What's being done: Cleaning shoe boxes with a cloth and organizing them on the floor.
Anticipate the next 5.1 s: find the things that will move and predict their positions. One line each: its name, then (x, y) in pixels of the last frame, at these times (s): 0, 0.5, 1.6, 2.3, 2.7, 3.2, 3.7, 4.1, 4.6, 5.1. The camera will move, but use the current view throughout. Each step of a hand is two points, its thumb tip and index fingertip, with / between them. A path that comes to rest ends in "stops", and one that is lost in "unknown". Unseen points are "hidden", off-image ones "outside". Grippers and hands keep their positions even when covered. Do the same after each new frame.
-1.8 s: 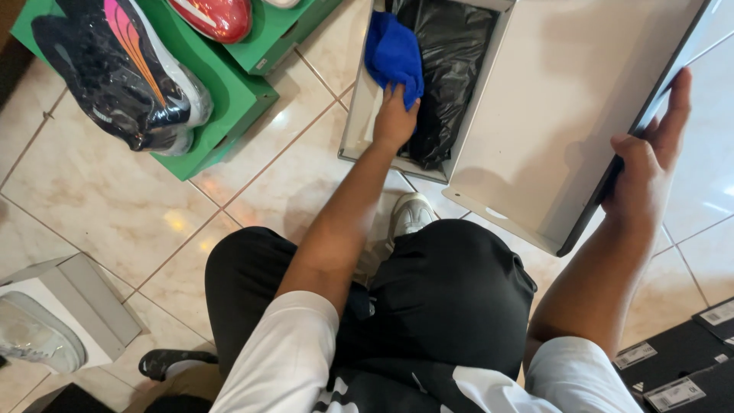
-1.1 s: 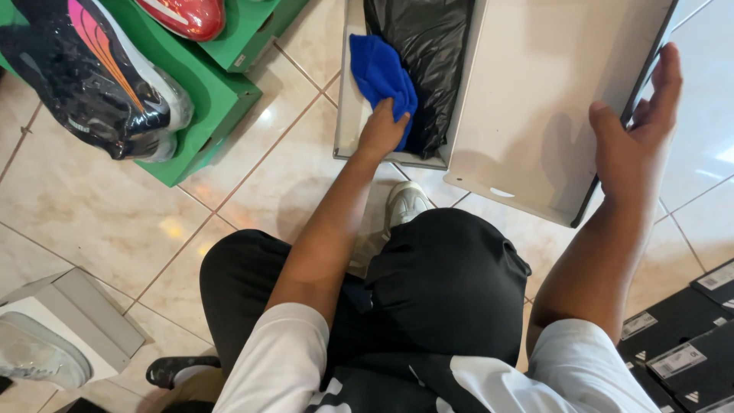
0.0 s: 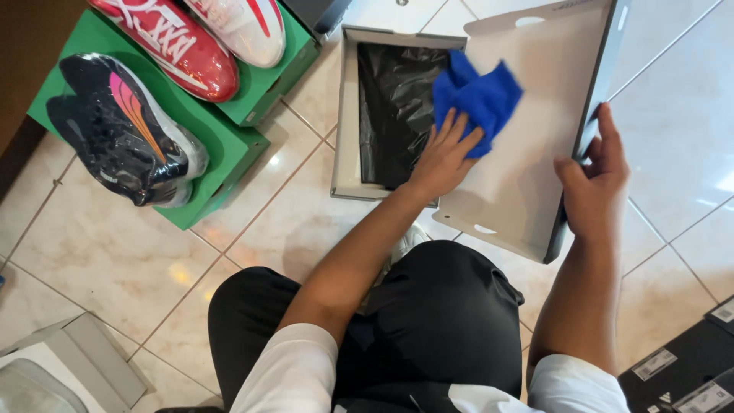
blue cleaning cloth: (475, 100) (500, 140) (462, 130) (332, 166) (327, 162) (328, 167) (379, 164) (383, 182) (404, 189) (376, 176)
black wrapping paper: (397, 112) (397, 112) (397, 112) (397, 112) (400, 93) (370, 113) (438, 124) (445, 121) (444, 122) (439, 121)
left hand: (475, 159)/(482, 126) (468, 203)/(487, 180) (432, 171)/(450, 150) (332, 154)/(324, 154) (320, 156)/(317, 154) (322, 158)/(317, 159) (366, 170)/(375, 161) (428, 156)/(431, 159) (414, 164)/(412, 155) (376, 145)/(383, 140)
right hand: (567, 169)/(600, 109) (570, 171)/(599, 115) (585, 166)/(618, 119) (371, 143)/(361, 132) (386, 131)/(378, 127) (433, 123)/(423, 119) (499, 134)/(525, 133) (501, 134)/(518, 130) (504, 137)/(520, 133) (506, 138)/(522, 136)

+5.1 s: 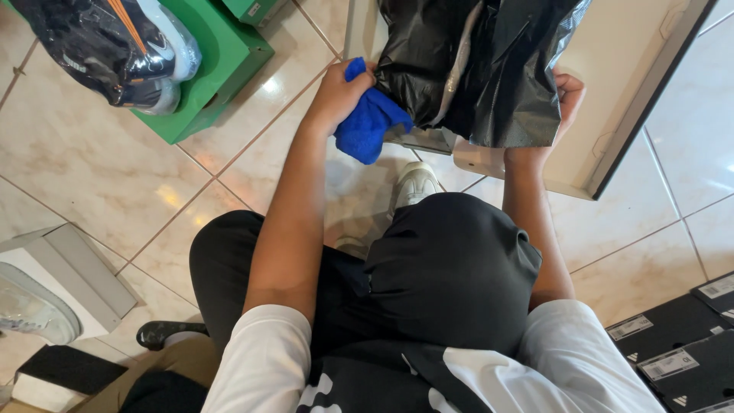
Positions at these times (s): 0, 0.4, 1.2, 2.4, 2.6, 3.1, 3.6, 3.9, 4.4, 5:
blue cleaning cloth: (367, 119) (374, 130) (401, 116) (401, 110) (383, 80) (394, 88) (403, 128) (338, 138) (312, 138) (332, 121)
black Jordan shoe box: (510, 63) (510, 63) (510, 63) (510, 63) (510, 63) (510, 63) (510, 63) (510, 63) (528, 102) (526, 86)
black wrapping paper: (476, 63) (481, 65) (489, 68) (490, 69) (497, 71) (491, 61) (472, 63) (448, 64) (427, 41) (429, 26)
left hand: (369, 80)/(378, 73) (389, 93)/(372, 99) (442, 71)/(416, 45) (425, 71)/(437, 35) (434, 68)/(471, 1) (450, 65)/(448, 70) (443, 80)/(446, 18) (356, 105)/(361, 98) (310, 97)/(321, 90) (316, 84)/(332, 62)
right hand: (528, 85)/(548, 83) (528, 86)/(548, 86) (534, 85)/(556, 92) (531, 81)/(547, 88) (529, 82)/(546, 89) (518, 101)/(541, 96) (483, 101)/(512, 95) (428, 102)/(435, 98) (383, 97)/(374, 77) (369, 89)/(362, 71)

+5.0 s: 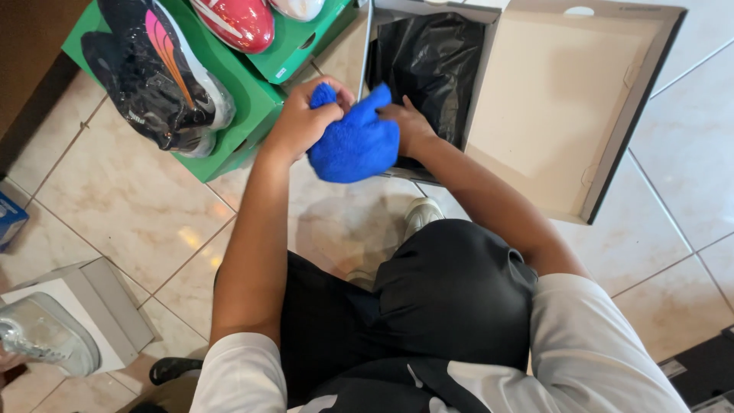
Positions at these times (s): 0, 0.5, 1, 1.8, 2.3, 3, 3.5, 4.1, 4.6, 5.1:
blue cleaning cloth: (354, 141) (435, 104) (422, 127) (529, 98) (442, 190) (311, 104) (310, 110) (378, 62) (432, 106) (421, 28)
black Jordan shoe box: (499, 103) (488, 104) (488, 104) (486, 109) (491, 113) (412, 96) (431, 87) stops
black wrapping paper: (429, 78) (401, 99) (401, 99) (401, 99) (401, 99) (401, 99) hidden hidden hidden hidden
left hand: (342, 114)/(354, 97) (423, 106)/(413, 84) (431, 156)/(416, 127) (490, 135)/(506, 101) (404, 200)/(437, 190) (312, 116)/(308, 101) (317, 118)/(307, 105) (374, 100)/(368, 79) (389, 107)/(389, 83) (363, 100)/(345, 69)
right hand: (383, 129)/(377, 116) (458, 107)/(463, 91) (426, 128)/(434, 103) (600, 148)/(629, 105) (608, 140)/(645, 93) (398, 125)/(388, 58) (390, 136)/(365, 94) (423, 101)/(450, 63) (393, 143)/(388, 115) (390, 51)/(395, 8)

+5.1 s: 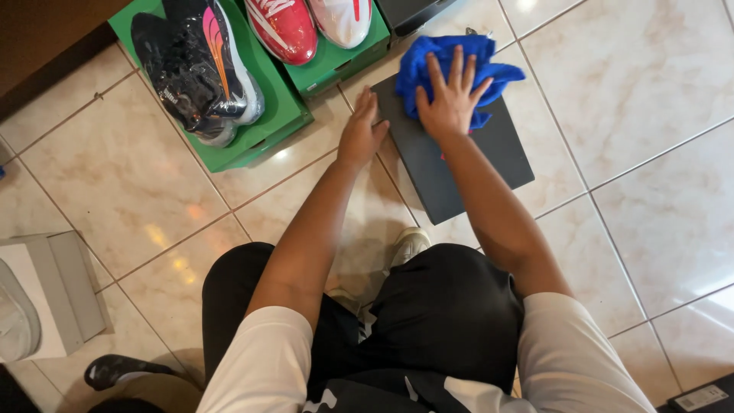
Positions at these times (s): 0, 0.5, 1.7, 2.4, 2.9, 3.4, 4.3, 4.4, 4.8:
blue cleaning cloth: (450, 73) (468, 86) (456, 64) (486, 185) (469, 80) (519, 129) (472, 58) (461, 59) (442, 52)
black Jordan shoe box: (453, 132) (456, 132) (465, 137) (462, 129) (465, 143) (466, 142) (465, 147) (458, 143) (458, 143)
left hand: (385, 124)/(374, 94) (388, 133)/(374, 88) (393, 133)/(377, 93) (388, 132)/(371, 88) (397, 138)/(381, 93) (397, 135)/(381, 93) (394, 139)/(382, 95) (394, 139)/(382, 95) (402, 141)/(415, 114)
right hand: (419, 87)/(431, 52) (440, 97)/(450, 78) (427, 87)/(428, 47) (463, 208)/(467, 180) (460, 83)/(487, 54) (525, 86)/(520, 102) (473, 51)/(476, 40) (451, 59)/(461, 39) (429, 61)/(439, 39)

